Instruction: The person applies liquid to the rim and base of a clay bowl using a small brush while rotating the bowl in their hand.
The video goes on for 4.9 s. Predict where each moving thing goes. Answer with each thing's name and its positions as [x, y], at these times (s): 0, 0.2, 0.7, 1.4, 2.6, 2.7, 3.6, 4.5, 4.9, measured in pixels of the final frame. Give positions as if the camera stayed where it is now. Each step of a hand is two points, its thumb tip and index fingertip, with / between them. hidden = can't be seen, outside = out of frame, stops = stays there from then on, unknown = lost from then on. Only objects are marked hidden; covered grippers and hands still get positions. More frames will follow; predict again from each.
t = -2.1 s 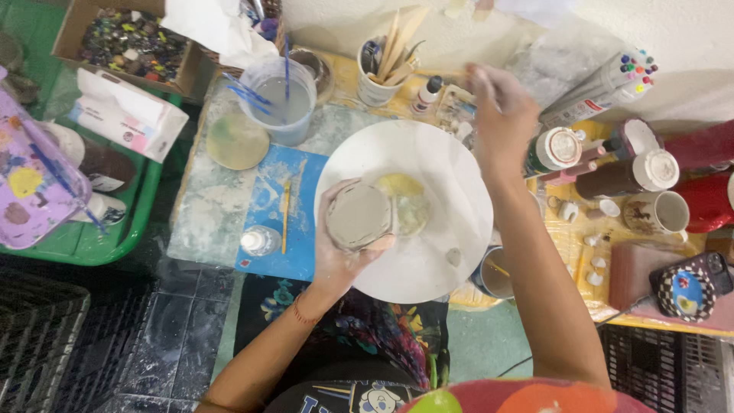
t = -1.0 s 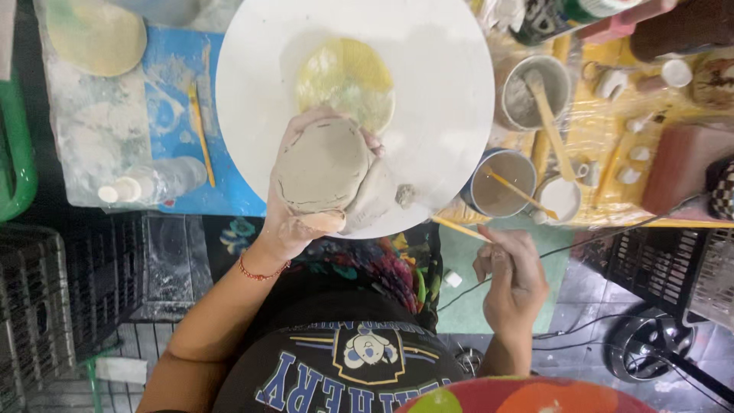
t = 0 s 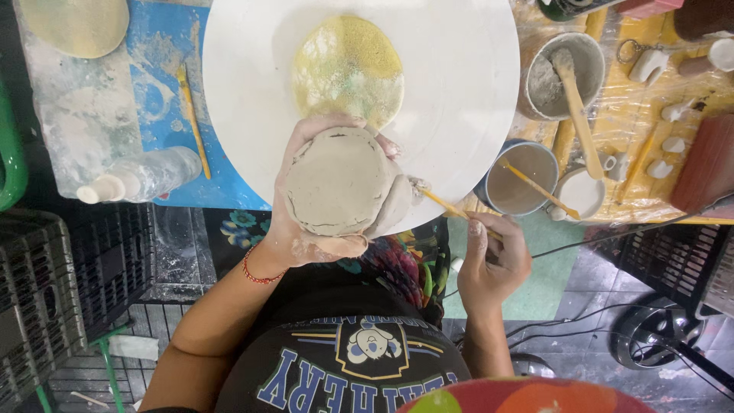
left hand: [372, 256]/[354, 133] [372, 257]/[356, 134] [384, 259]/[360, 132] [387, 255]/[361, 133] [381, 251]/[356, 134] stops

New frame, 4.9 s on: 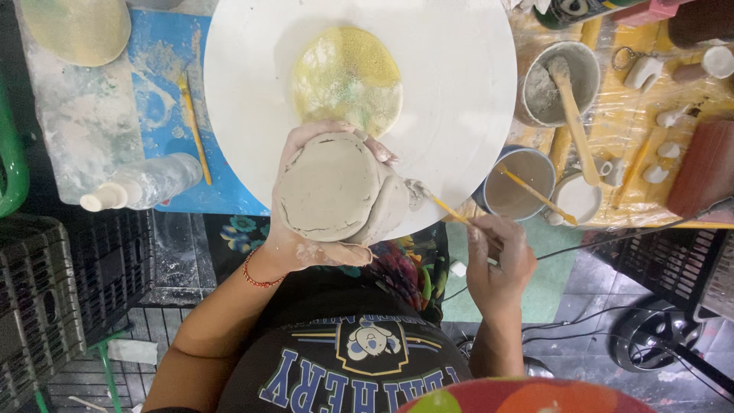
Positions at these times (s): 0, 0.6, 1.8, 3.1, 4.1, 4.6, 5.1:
right hand: [474, 228]/[486, 221] [460, 221]/[471, 219] [480, 215]/[482, 212] [470, 222]/[477, 223] stops

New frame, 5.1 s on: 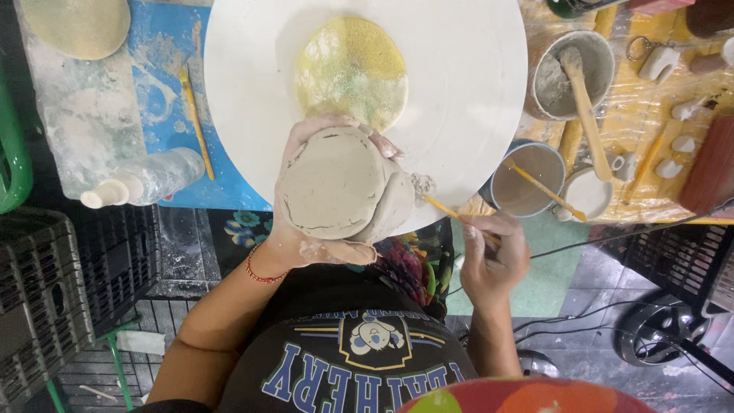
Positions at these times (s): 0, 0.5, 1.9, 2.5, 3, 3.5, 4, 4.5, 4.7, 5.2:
gray clay bowl: [341, 185] [340, 187] [342, 184] [371, 204] [393, 219] [391, 224] stops
thin yellow brush: [461, 219] [465, 222] [462, 217] [524, 261] [463, 267] [479, 268] [466, 276] [485, 270] [479, 281] [473, 269]
left hand: [376, 266]/[348, 137] [374, 269]/[348, 137] [377, 266]/[352, 136] [403, 264]/[370, 156] [407, 267]/[400, 170] [410, 268]/[397, 178] [408, 275]/[397, 179] stops
right hand: [473, 222]/[478, 220] [477, 223]/[482, 222] [476, 223]/[480, 223] [540, 274]/[550, 263] [485, 265]/[495, 259] [496, 268]/[516, 258] [477, 278]/[498, 263] [499, 275]/[522, 262] [502, 277]/[519, 267] [497, 261]/[511, 252]

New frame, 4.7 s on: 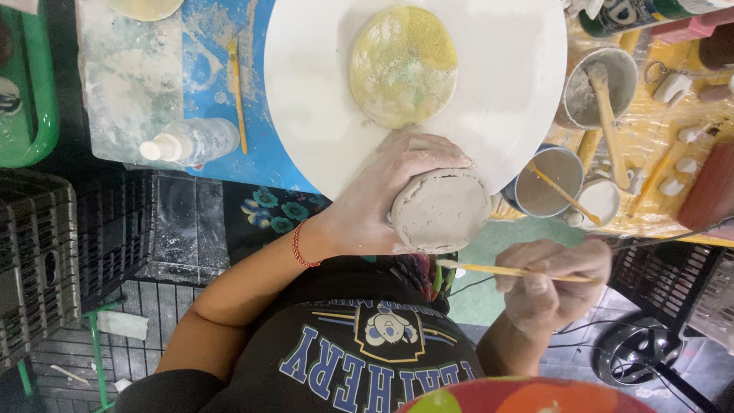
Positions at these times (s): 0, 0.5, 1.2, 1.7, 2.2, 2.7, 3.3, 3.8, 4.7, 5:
thin yellow brush: [514, 272] [509, 259] [514, 261] [542, 263] [547, 262] [535, 272] [531, 289] [485, 269] [511, 285] [492, 284]
right hand: [538, 268]/[553, 260] [535, 252]/[547, 245] [545, 249]/[554, 245] [569, 246]/[578, 252] [578, 249]/[585, 254] [563, 260]/[574, 263] [559, 281]/[568, 284] [502, 276]/[524, 266] [518, 291]/[542, 282] [499, 293]/[525, 285]

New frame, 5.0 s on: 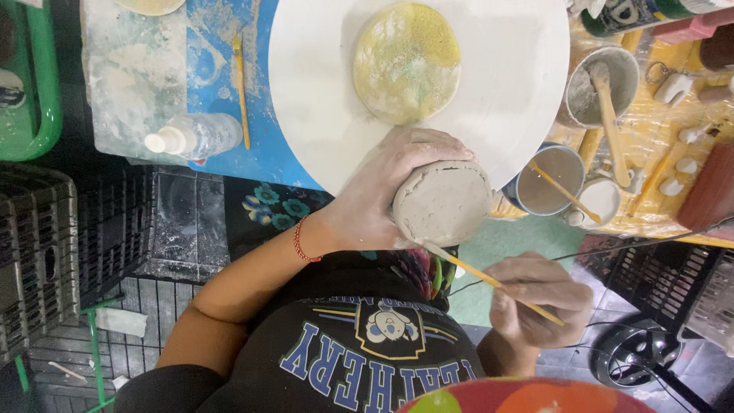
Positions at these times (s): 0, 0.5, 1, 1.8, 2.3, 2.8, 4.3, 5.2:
thin yellow brush: [492, 281] [516, 287] [533, 294] [504, 271] [516, 256] [552, 269] [501, 260] [515, 265]
left hand: [450, 257]/[460, 160] [449, 257]/[460, 159] [449, 248]/[453, 158] [444, 256]/[456, 157] [439, 255]/[455, 161] [433, 265]/[451, 160] stops
right hand: [500, 289]/[525, 281] [522, 291]/[551, 282] [538, 294]/[570, 290] [511, 273]/[537, 269] [528, 253]/[545, 247] [562, 266]/[583, 259] [517, 259]/[532, 250] [534, 265]/[546, 255]

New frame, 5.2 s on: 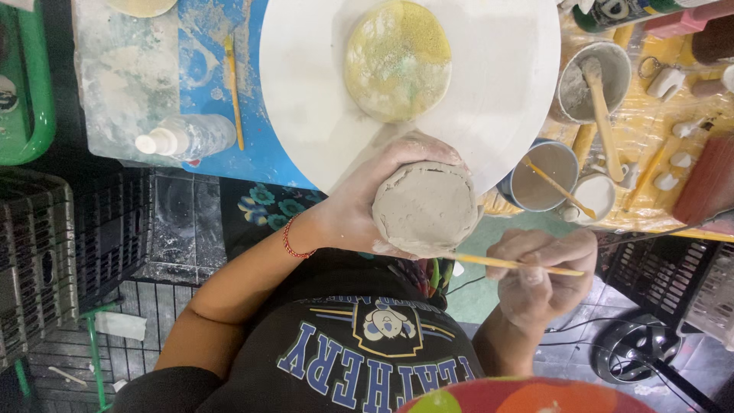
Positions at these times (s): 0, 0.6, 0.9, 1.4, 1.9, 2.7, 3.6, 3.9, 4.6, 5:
gray clay bowl: [425, 209] [428, 212] [427, 212] [424, 211] [416, 200] [419, 204] [420, 204] [423, 207] [392, 232] [378, 243]
thin yellow brush: [513, 265] [538, 265] [530, 264] [523, 261] [506, 259] [505, 251] [520, 262] [532, 269] [511, 269] [487, 270]
left hand: [431, 267]/[446, 159] [431, 265]/[450, 168] [432, 266]/[448, 169] [430, 271]/[444, 167] [428, 265]/[435, 155] [431, 269]/[437, 161] [426, 269]/[441, 161] [426, 267]/[445, 162] [394, 284]/[414, 185] [398, 294]/[392, 203]
right hand: [532, 265]/[544, 255] [552, 255]/[567, 251] [544, 260]/[563, 252] [542, 260]/[548, 251] [525, 261]/[540, 256] [538, 247]/[540, 244] [534, 266]/[551, 257] [555, 268]/[578, 256] [523, 263]/[548, 261] [504, 264]/[522, 264]

